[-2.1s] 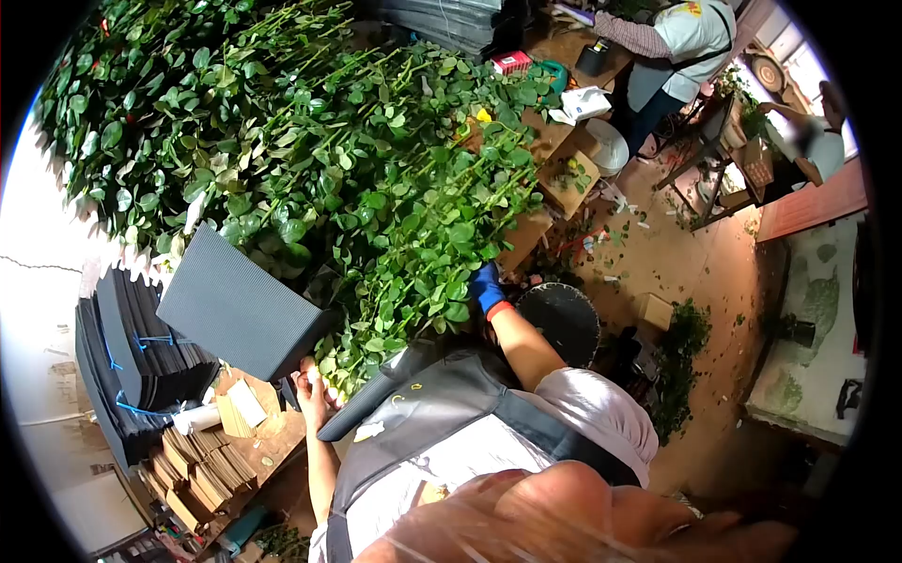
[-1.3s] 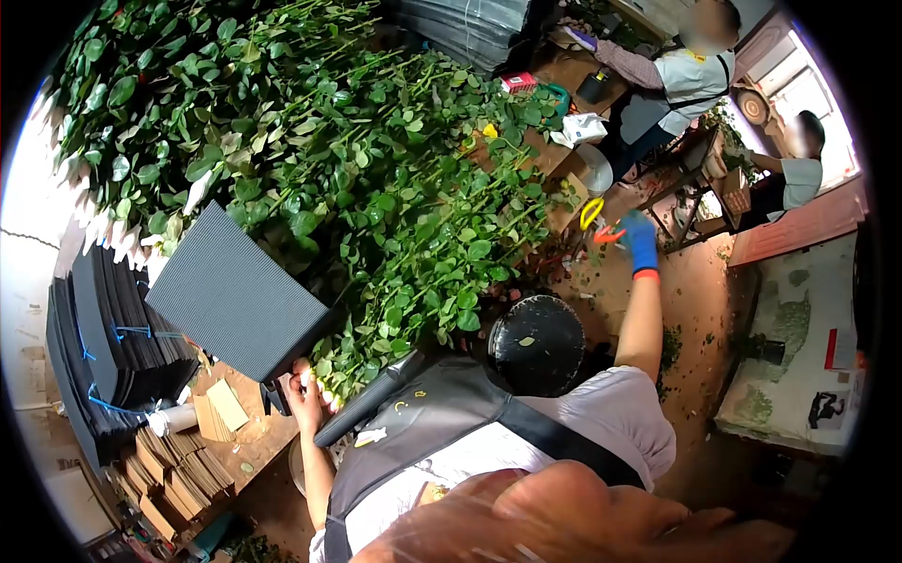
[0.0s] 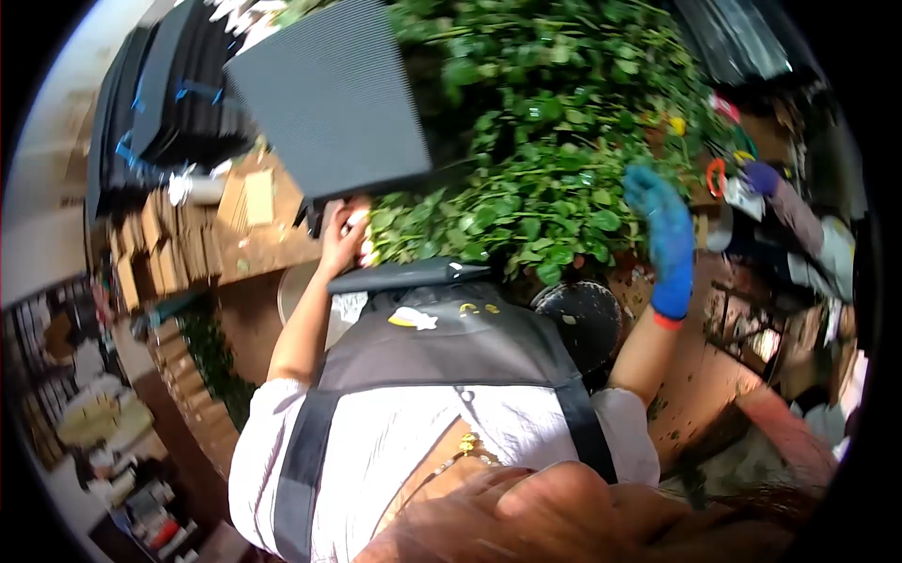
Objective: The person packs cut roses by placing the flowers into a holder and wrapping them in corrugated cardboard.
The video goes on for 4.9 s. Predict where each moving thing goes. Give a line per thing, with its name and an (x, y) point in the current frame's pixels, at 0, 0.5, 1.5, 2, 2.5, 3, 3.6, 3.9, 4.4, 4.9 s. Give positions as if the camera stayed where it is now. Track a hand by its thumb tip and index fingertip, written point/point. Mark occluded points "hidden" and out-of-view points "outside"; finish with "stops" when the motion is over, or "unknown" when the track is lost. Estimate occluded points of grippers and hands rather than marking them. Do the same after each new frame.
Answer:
black corrugated wrapping sheet: (345, 134) (345, 134) (396, 235) (371, 232) (393, 191) (378, 182) (383, 210) (377, 221) (387, 217) (376, 220)
small brown cardboard piece: (259, 197) (259, 197) (259, 197) (259, 197) (259, 197) (244, 214) (380, 229) (368, 233) stops
left hand: (363, 223)/(350, 207) (367, 221)/(361, 212) (334, 229)/(333, 225) (382, 257)/(389, 215) (399, 253)/(392, 205) (390, 246)/(384, 208) (374, 243)/(376, 214) (340, 237)/(343, 223) (358, 252)/(365, 243) (363, 257)/(362, 247)
right hand: (650, 194)/(641, 170) (364, 215)/(358, 203) (411, 247)/(397, 205) (366, 304)/(363, 270) (264, 238)/(241, 229) (241, 210)/(233, 210) (387, 228)/(400, 234) (380, 229)/(401, 232) (391, 287)/(392, 262) (446, 36)/(441, 18)

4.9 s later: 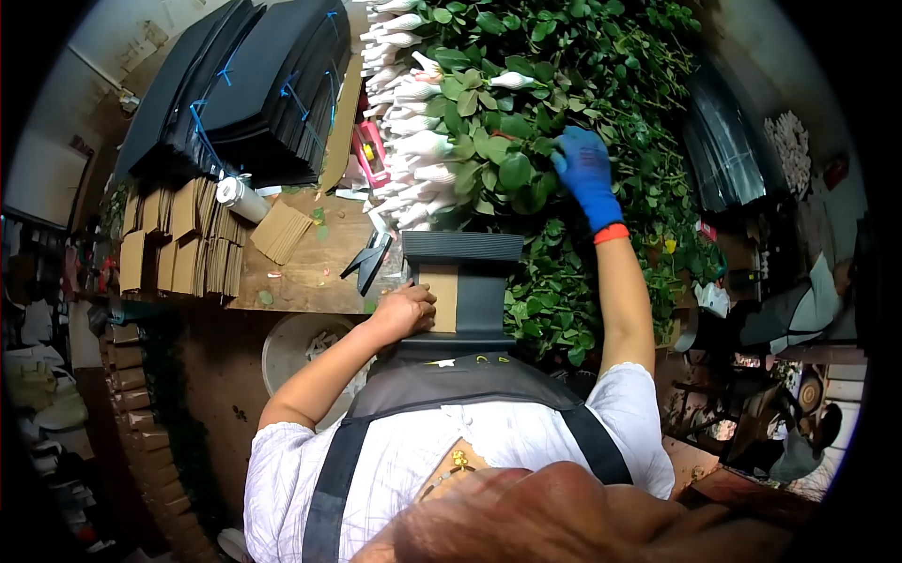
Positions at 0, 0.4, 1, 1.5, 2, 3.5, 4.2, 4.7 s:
leafy rose with netted bud: (514, 148) (487, 287) (490, 328) (490, 328) (490, 328) hidden hidden hidden
leafy roses with netted buds: hidden hidden (516, 184) (529, 173) (512, 201) (518, 305) stops
left hand: (429, 321)/(430, 312) (428, 327)/(428, 306) (434, 330)/(431, 315) (431, 331)/(431, 314) (430, 329)/(437, 311) (436, 312)/(442, 283) (440, 299)/(445, 284) (439, 296)/(445, 281)
right hand: (558, 158)/(557, 143) (560, 253)/(541, 246) (580, 193)/(580, 180) (586, 168)/(585, 150) (584, 210)/(574, 187) (565, 307)/(566, 296) (581, 133)/(589, 116) (524, 239)/(518, 227)

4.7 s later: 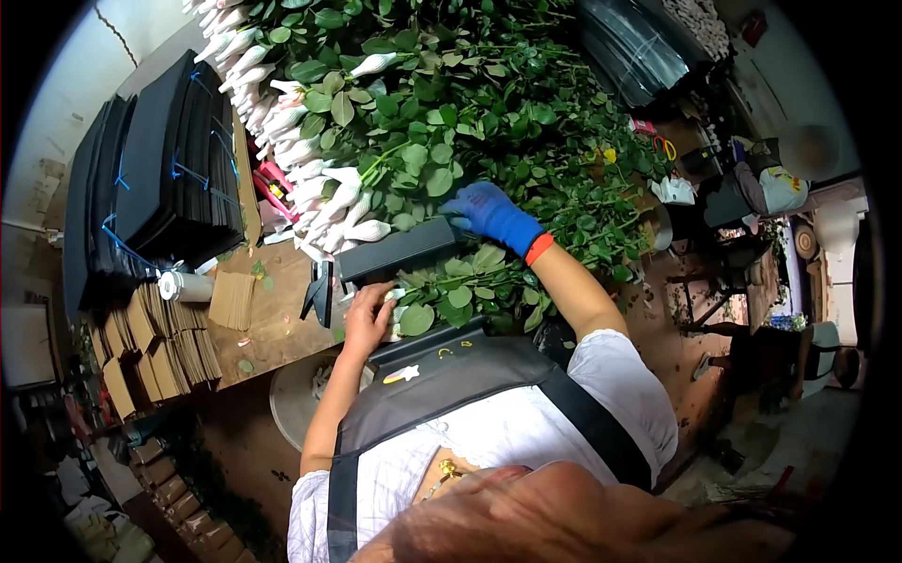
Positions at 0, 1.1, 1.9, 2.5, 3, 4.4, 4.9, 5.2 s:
pair of leafy roses with netted buds: (451, 211) (378, 175) (390, 233) (420, 204) (420, 204) (420, 204) hidden hidden
long-stemmed roses with pale pink buds: hidden hidden hidden hidden hidden (449, 177) (347, 146) (403, 133)
leafy rose with exposed orange-pink bud: (374, 96) (374, 96) (374, 96) (374, 96) (383, 87) (383, 136) stops
right hand: (452, 212)/(441, 202) (395, 133)/(374, 129) (430, 205)/(414, 200) (438, 137)/(432, 126) (434, 97)/(429, 85) (474, 198)/(472, 190) (401, 136)/(386, 121) (463, 120)/(447, 112)

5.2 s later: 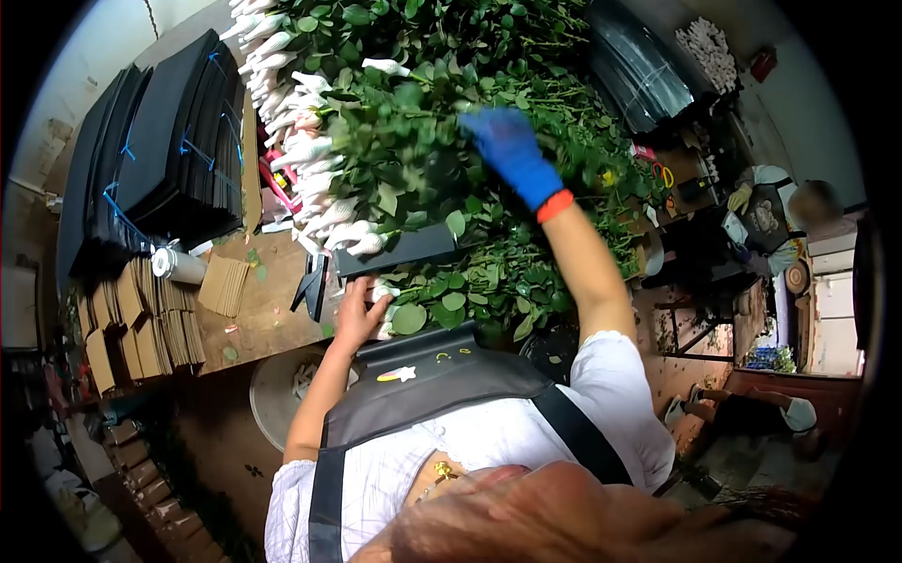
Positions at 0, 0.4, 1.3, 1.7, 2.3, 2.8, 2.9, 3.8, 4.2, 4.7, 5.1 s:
long-stemmed roses with pale pink buds: (416, 134) (411, 137) (436, 268) (451, 268) (437, 269) (443, 269) (444, 271) (440, 273) (429, 277) (443, 276) (439, 278)
white mesh bud sleeves: hidden hidden hidden (381, 301) (374, 302) (344, 298) (342, 291) (361, 296) (314, 318) (325, 308) (365, 329)
left hand: (389, 297)/(373, 277) (387, 298)/(369, 279) (388, 297)/(378, 281) (376, 279)/(370, 281) (355, 290)/(352, 293) (342, 288)/(349, 297) (344, 284)/(352, 292) (368, 292)/(368, 299) (325, 311)/(325, 317) (312, 310)/(320, 313) (376, 322)/(373, 332)
right hand: (475, 128)/(460, 118) (469, 140)/(453, 128) (396, 295)/(399, 276) (402, 271)/(410, 264) (404, 278)/(418, 272) (404, 279)/(416, 274) (404, 279)/(416, 274) (406, 294)/(415, 276) (401, 296)/(406, 269) (413, 307)/(419, 296) (411, 325)/(416, 312)

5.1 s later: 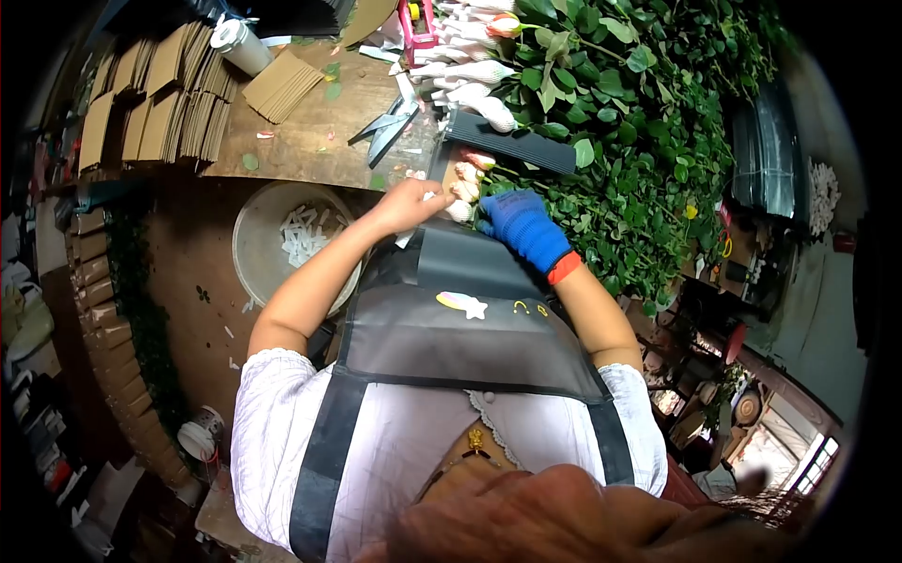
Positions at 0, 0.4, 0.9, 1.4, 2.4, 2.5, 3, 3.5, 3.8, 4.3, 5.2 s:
black corrugated wrapping sheet: (486, 204) (486, 204) (486, 204) (486, 204) (486, 204) (486, 204) (486, 204) (486, 204) (486, 204) (486, 204) (489, 185)
white mesh bud sleeves: (430, 201) (408, 203) hidden hidden hidden hidden hidden hidden hidden hidden hidden
left hand: (451, 202)/(438, 209) (392, 196)/(396, 201) (426, 206)/(431, 153) (457, 210)/(437, 141) (463, 205)/(456, 164) (465, 197)/(456, 166) (466, 189)/(455, 166) (472, 166)/(460, 156) (466, 174)/(457, 165) (462, 170)/(455, 160) (445, 125)/(451, 103)
right hand: (481, 224)/(491, 214) (481, 213)/(482, 212) (480, 214)/(485, 216) (467, 213)/(472, 210) (478, 189)/(484, 179) (478, 190)/(486, 182) (488, 175)/(492, 167) (498, 176)/(498, 159) (491, 180)/(485, 158) (484, 180)/(476, 160) (506, 209)/(514, 191)

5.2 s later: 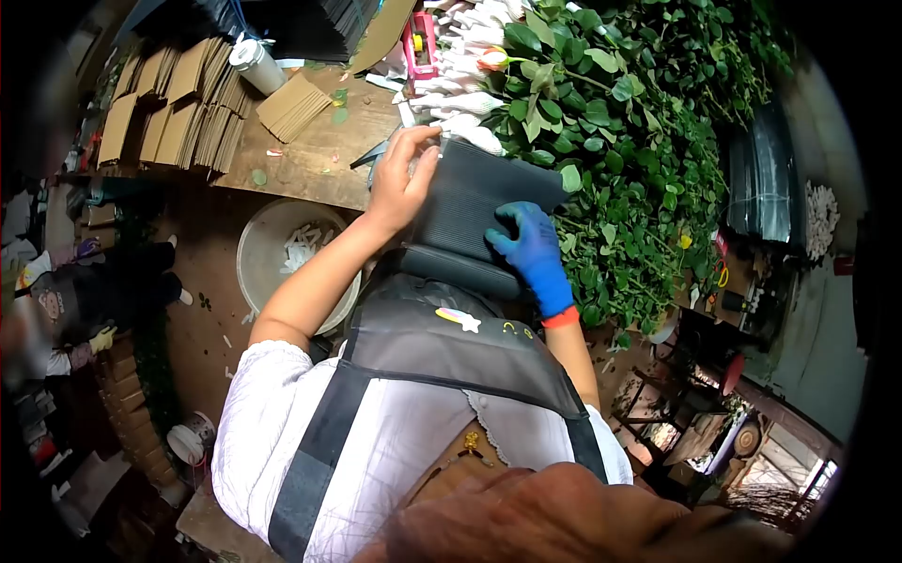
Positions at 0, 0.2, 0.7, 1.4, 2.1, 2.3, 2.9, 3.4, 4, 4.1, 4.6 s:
black corrugated wrapping sheet: (476, 211) (482, 218) (485, 206) (537, 182) (491, 203) (467, 249) (488, 217) (501, 219) (498, 225) stops
small brown cardboard piece: (293, 107) (293, 107) (293, 107) (289, 111) (347, 148) (388, 148) (461, 215) stops
thin stack of brown cardboard pieces: (295, 108) (295, 108) (295, 108) (288, 117) (349, 164) (358, 158) stops
leafy rose with exposed orange-pink bud: (571, 77) (571, 77) (571, 77) (571, 77) (571, 77) (571, 77) (571, 77) (593, 83) (619, 66) (618, 68) (572, 156)
left hand: (432, 153)/(438, 133) (461, 219)/(484, 199) (466, 227)/(488, 196) (474, 226)/(480, 196) (472, 223)/(488, 195) (470, 229)/(483, 205) (423, 204)/(444, 191) (455, 229)/(459, 220) stops
right hand: (492, 235)/(500, 217) (486, 232)/(499, 212) (461, 242)/(470, 229) (293, 111)/(281, 102) (368, 153)/(369, 157) (403, 162)/(406, 145) (470, 218)/(484, 237) (624, 100)/(631, 80) (667, 90)/(659, 77) (665, 102)/(659, 93) (607, 162)/(607, 149)

